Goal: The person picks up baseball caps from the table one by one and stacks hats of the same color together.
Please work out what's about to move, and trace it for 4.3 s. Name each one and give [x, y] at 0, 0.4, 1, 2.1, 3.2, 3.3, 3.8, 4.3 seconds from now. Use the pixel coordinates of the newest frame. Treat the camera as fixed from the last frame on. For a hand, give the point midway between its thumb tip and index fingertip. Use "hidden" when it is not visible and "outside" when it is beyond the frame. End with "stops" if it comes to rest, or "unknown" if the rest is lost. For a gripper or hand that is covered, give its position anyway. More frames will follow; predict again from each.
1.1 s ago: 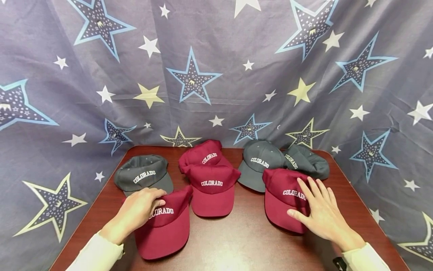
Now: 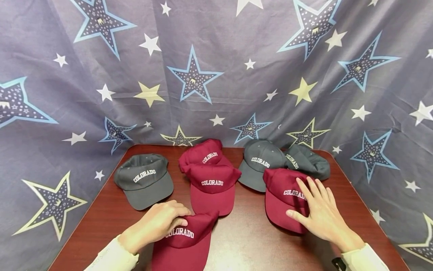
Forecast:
maroon Colorado baseball cap: [183, 242] [191, 243] [197, 242] stops
left hand: [187, 219] [193, 220] [200, 219] [201, 209] [204, 180] [204, 178] [208, 173] [210, 173]
right hand: [285, 194] [284, 194] [283, 194] [282, 194] [268, 206] [267, 207] [264, 211] [263, 212]

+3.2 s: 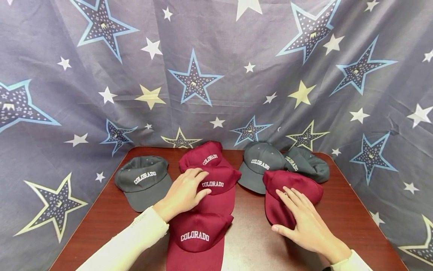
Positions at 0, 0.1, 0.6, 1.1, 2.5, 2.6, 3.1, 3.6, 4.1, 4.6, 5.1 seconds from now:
maroon Colorado baseball cap: [215, 190] [215, 190] [215, 190] [215, 190] [215, 181] [215, 180] [214, 182] [208, 197] [202, 222] [197, 236] [197, 240]
left hand: [204, 181] [204, 180] [208, 174] [210, 175] [204, 162] [205, 161] [204, 159] [201, 170] [199, 194] [191, 209] [192, 215]

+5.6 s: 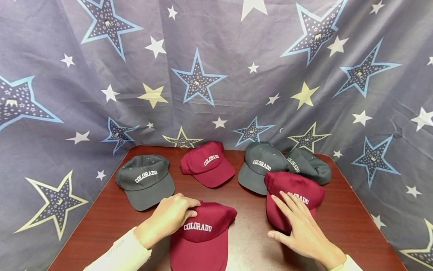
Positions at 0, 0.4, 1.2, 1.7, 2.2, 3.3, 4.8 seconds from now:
maroon Colorado baseball cap: [200, 235] [198, 234] [197, 238] [193, 242] stops
maroon Colorado baseball cap: [290, 199] [290, 199] [290, 199] [290, 199] [290, 199] [290, 199] [289, 210]
left hand: [193, 211] [196, 209] [195, 206] [194, 200] [189, 198] [176, 197] [169, 200]
right hand: [264, 213] [264, 213] [265, 209] [275, 200] [282, 194] [286, 182] [287, 184]

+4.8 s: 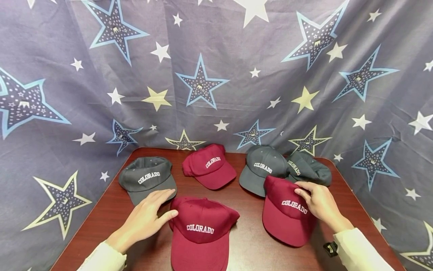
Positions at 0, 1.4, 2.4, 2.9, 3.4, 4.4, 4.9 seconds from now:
maroon Colorado baseball cap: [290, 211] [248, 210] [222, 211] [209, 214] [202, 223] [201, 234] [202, 234]
right hand: [288, 186] [253, 180] [225, 181] [209, 184] [200, 192] [200, 202] [206, 197]

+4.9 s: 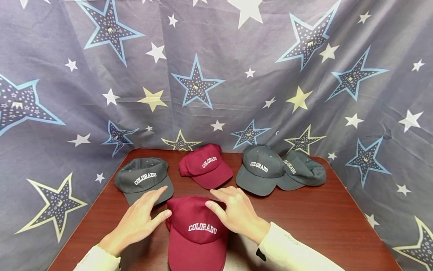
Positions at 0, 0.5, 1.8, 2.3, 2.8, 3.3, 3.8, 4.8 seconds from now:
dark gray Colorado baseball cap: [145, 182] [145, 182] [145, 182] [145, 182] [145, 182] [148, 185] [149, 185] [171, 167]
left hand: [165, 198] [164, 193] [153, 177] [144, 171] [140, 167] [139, 172] [137, 172] [156, 154]
right hand: [203, 197] [220, 189] [258, 191] [263, 192] [263, 193] [265, 193] [270, 193] [275, 193]

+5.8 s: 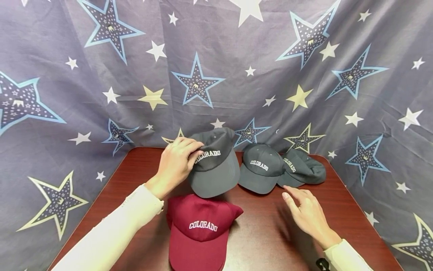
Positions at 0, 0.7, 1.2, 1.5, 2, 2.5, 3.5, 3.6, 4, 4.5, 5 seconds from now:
dark gray Colorado baseball cap: [212, 162] [242, 175] [257, 187] [266, 195] [274, 207] [276, 219] [275, 238] [275, 239] [274, 241] stops
left hand: [198, 149] [229, 159] [247, 170] [256, 178] [264, 194] [267, 205] [267, 226] [265, 226] [263, 229] [268, 227] [260, 204]
right hand: [278, 189] [284, 186] [290, 183] [295, 181] [300, 177] [302, 176] [300, 177] [299, 177] [296, 178] [293, 180] [291, 179]

